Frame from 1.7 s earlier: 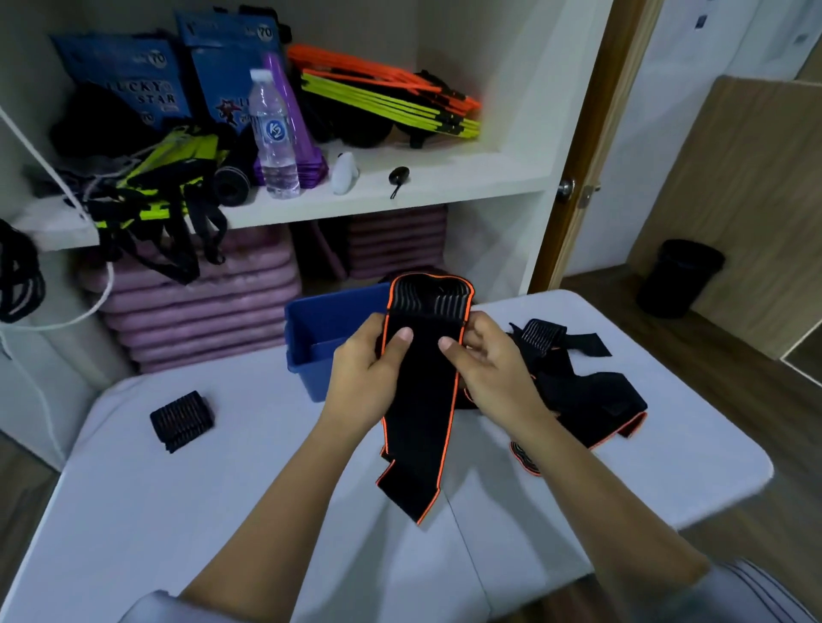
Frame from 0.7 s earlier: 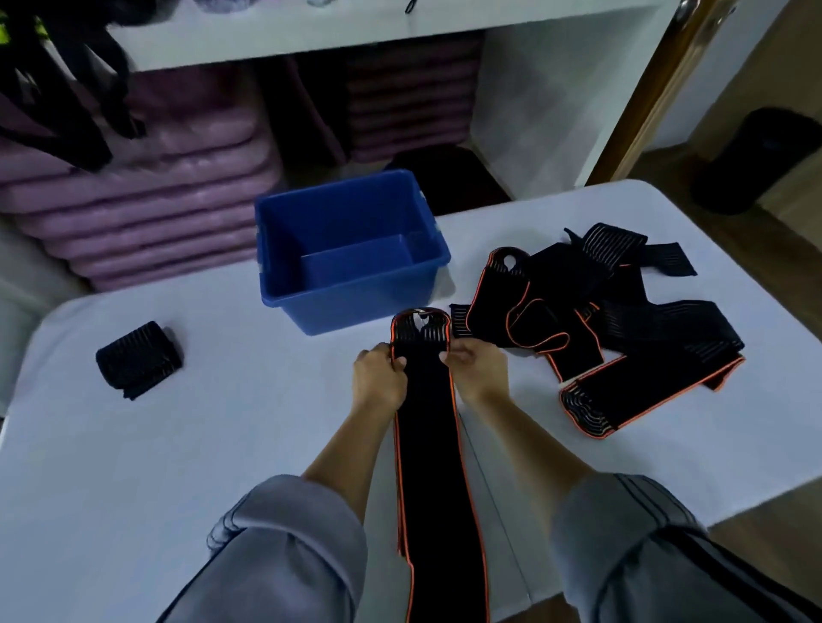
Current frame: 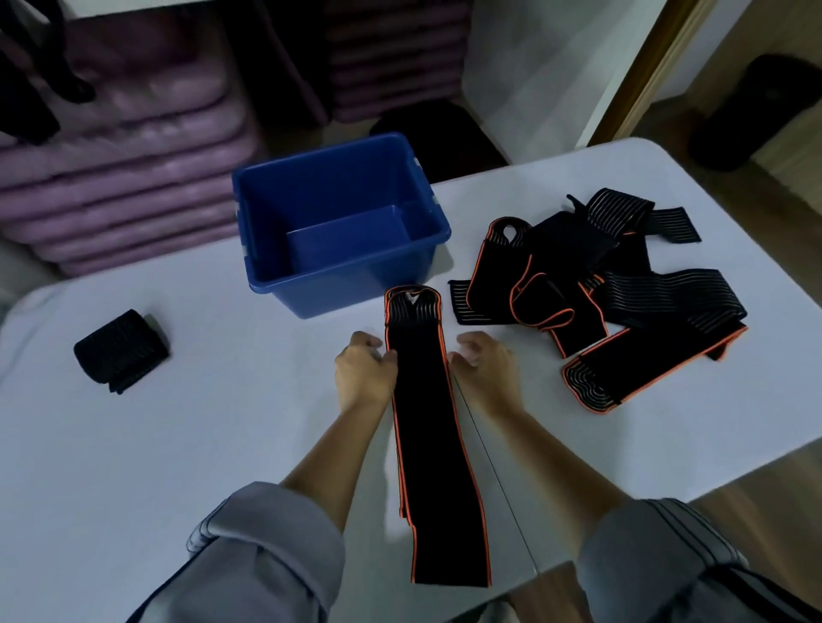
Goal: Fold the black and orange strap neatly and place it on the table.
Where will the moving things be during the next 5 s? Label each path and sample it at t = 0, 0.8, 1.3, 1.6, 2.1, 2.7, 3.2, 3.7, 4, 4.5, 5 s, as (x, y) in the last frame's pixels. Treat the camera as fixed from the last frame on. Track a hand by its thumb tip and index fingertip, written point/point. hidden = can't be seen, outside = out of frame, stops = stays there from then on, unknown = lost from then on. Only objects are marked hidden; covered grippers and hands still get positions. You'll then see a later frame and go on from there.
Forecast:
black and orange strap: (432, 437) (429, 439) (427, 432) (432, 429) (495, 361) (562, 507) (419, 460) (408, 431) (407, 426) (407, 427) (411, 440)
left hand: (390, 345)/(377, 342) (393, 353)/(376, 338) (393, 318)/(389, 318) (402, 308)/(390, 302) (473, 240)/(475, 222) (523, 239)/(528, 258) (396, 378)/(388, 391) (390, 327)/(385, 305) (384, 311)/(381, 316) (390, 312)/(367, 313) (369, 358)/(369, 341)
right hand: (452, 353)/(460, 335) (427, 349)/(434, 329) (433, 318)/(435, 318) (444, 304)/(452, 296) (560, 239)/(599, 177) (710, 253)/outside (436, 374)/(439, 342) (419, 321)/(407, 314) (409, 311)/(416, 317) (408, 316)/(423, 303) (430, 360)/(438, 319)

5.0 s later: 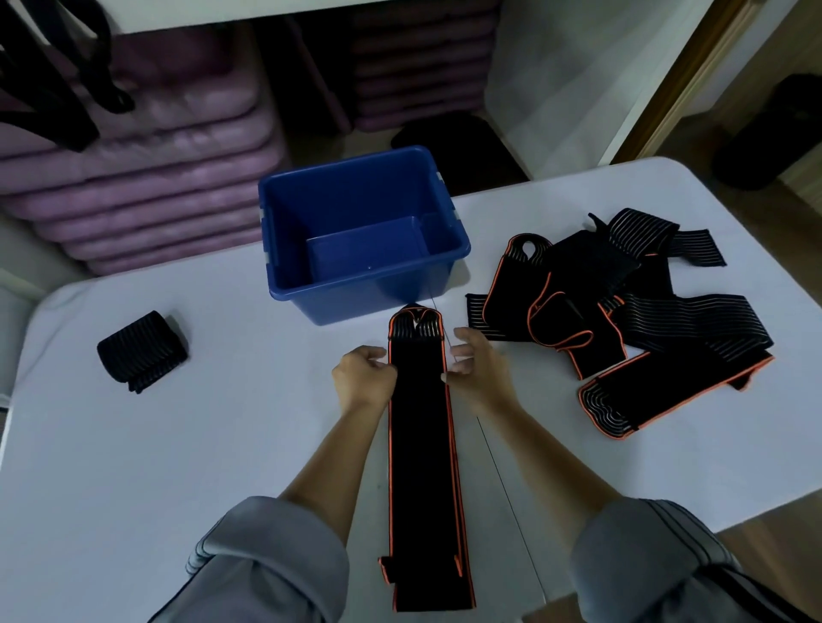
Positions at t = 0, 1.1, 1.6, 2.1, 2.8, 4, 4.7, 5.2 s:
black and orange strap: (423, 456) (433, 465) (436, 478) (438, 481) (433, 460) (422, 437) (417, 441) (412, 441)
left hand: (384, 370)/(384, 353) (415, 497)/(413, 482) (432, 564)/(433, 539) (448, 612)/(442, 557) (425, 543)/(430, 541) (414, 483)/(417, 474) (436, 535)/(415, 475) (408, 466)/(397, 448)
right hand: (445, 375)/(455, 334) (469, 489)/(447, 465) (464, 564)/(439, 537) outside/(444, 537) (456, 546)/(447, 556) (452, 479)/(445, 470) (448, 534)/(439, 463) (428, 458)/(430, 443)

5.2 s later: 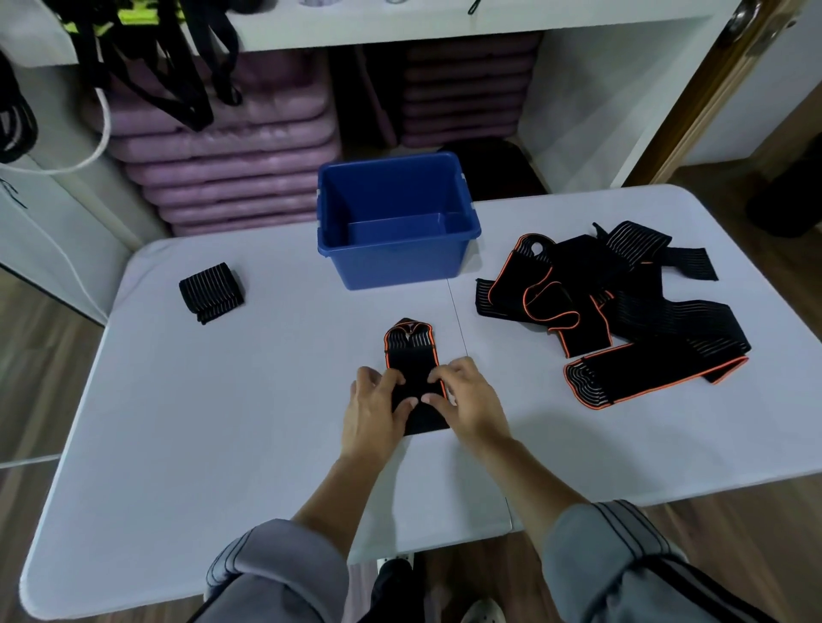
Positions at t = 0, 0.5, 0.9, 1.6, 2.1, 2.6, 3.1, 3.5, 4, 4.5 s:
black and orange strap: (415, 379) (416, 386) (413, 382) (314, 322) (281, 270) (285, 271) (279, 266) (280, 266) (280, 268) (277, 261)
left hand: (409, 398)/(402, 384) (405, 428)/(405, 391) (390, 371)/(385, 365) (286, 315)/(287, 302) (257, 270)/(255, 251) (266, 268)/(257, 247) (264, 267)/(253, 245) (264, 267)/(254, 248) (261, 263)/(253, 253) (257, 270)/(261, 256)
right hand: (426, 392)/(430, 383) (437, 426)/(432, 382) (422, 379)/(428, 358) (318, 319)/(322, 298) (288, 265)/(281, 246) (291, 265)/(287, 248) (283, 262)/(283, 237) (281, 264)/(286, 236) (280, 265)/(292, 248) (294, 263)/(283, 236)

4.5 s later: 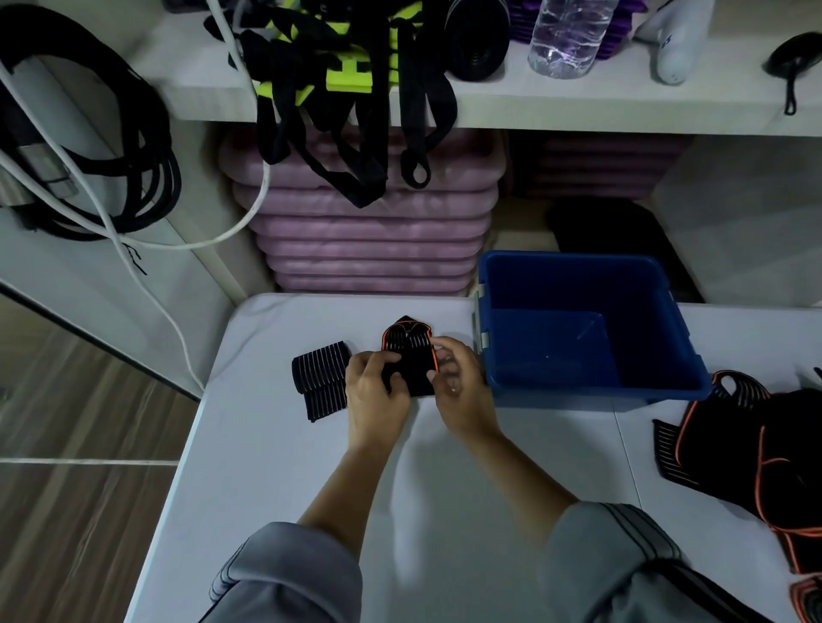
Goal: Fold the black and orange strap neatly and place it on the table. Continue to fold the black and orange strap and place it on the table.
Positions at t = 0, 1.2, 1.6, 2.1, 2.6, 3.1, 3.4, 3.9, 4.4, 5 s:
black and orange strap: (808, 600) (808, 600) (808, 600) (808, 600) (808, 600) outside outside outside outside outside
black and orange strap: (748, 450) (748, 450) (748, 450) (748, 450) (748, 450) (748, 450) (748, 450) (749, 459) (683, 457) (756, 449)
left hand: (392, 376)/(397, 356) (398, 379)/(401, 353) (403, 377)/(403, 351) (402, 406)/(399, 395) (573, 522)/(566, 507) (812, 600)/outside outside (800, 452)/(795, 442) (751, 361)/(726, 354) outside
right hand: (436, 373)/(431, 340) (429, 364)/(427, 339) (425, 363)/(428, 331) (439, 409)/(451, 376) (653, 532)/(649, 509) outside outside outside outside outside

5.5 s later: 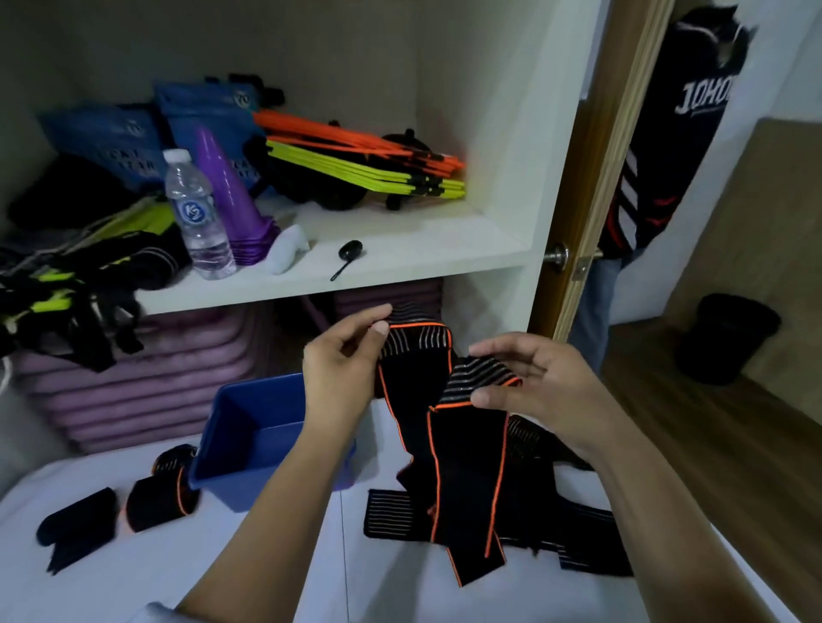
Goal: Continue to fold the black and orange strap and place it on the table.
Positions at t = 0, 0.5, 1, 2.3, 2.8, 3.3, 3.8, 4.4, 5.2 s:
black and orange strap: (467, 469) (321, 495) (258, 509) (230, 490) (259, 522) (256, 584) outside outside outside
black and orange strap: (411, 405) (255, 495) (194, 531) (171, 523) (211, 554) outside outside outside outside
left hand: (383, 324)/(394, 306) (221, 351)/(234, 328) (104, 428)/(90, 400) (20, 393)/(63, 394) (96, 449)/(99, 447) (47, 578)/(80, 569) (282, 574)/(287, 566) (322, 524)/(338, 519) (293, 582)/(308, 563)
right hand: (474, 399)/(468, 356) (263, 397)/(299, 330) (135, 461)/(165, 381) (56, 428)/(93, 359) (148, 431)/(138, 412) (142, 579)/(97, 553) (331, 583)/(321, 562) (378, 527)/(377, 518) (351, 600)/(376, 565)

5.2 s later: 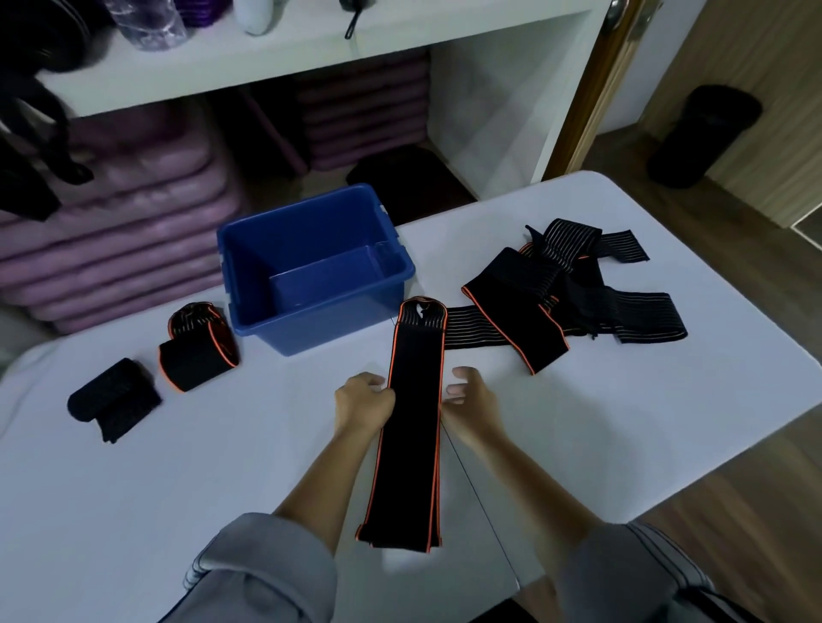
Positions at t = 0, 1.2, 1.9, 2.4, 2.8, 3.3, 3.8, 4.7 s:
black and orange strap: (411, 426) (413, 432) (416, 432) (418, 430) (419, 420) (420, 420) (412, 420) (389, 412)
black and orange strap: (415, 426) (413, 432) (416, 432) (418, 430) (419, 420) (420, 420) (412, 420) (389, 412)
left hand: (383, 397)/(386, 382) (383, 503)/(392, 492) (407, 580)/(413, 523) (409, 540)/(423, 520) (403, 499)/(409, 473) (408, 525)/(409, 488) (408, 481)/(408, 469) (397, 467)/(393, 442)
right hand: (444, 401)/(454, 371) (454, 497)/(422, 489) (437, 559)/(423, 514) (440, 535)/(430, 524) (430, 499)/(426, 477) (437, 537)/(430, 496) (435, 483)/(429, 473) (421, 457)/(418, 429)

